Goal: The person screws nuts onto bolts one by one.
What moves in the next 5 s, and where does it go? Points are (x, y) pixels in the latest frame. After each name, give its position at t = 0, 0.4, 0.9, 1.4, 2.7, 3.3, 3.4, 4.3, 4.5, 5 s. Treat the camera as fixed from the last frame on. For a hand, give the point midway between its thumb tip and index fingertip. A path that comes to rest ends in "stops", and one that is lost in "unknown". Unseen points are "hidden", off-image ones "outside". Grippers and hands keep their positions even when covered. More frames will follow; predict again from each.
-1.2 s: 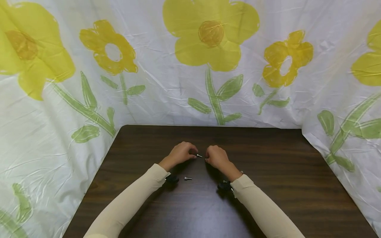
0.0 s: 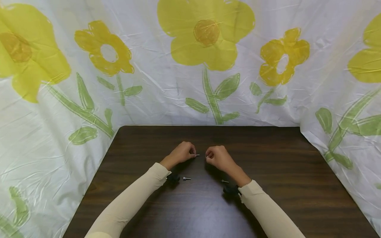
small silver bolt: (197, 155) (195, 154) (195, 153) (198, 153) (205, 151) (207, 148) stops
small silver nut: (207, 156) (209, 154) (211, 154) (211, 154) (208, 151) (211, 148) stops
left hand: (193, 156) (191, 155) (191, 154) (194, 154) (203, 151) (203, 148) (203, 148) (202, 148) stops
right hand: (204, 158) (206, 155) (208, 154) (207, 154) (206, 152) (208, 150) (208, 149) (208, 149) (207, 150) (211, 152)

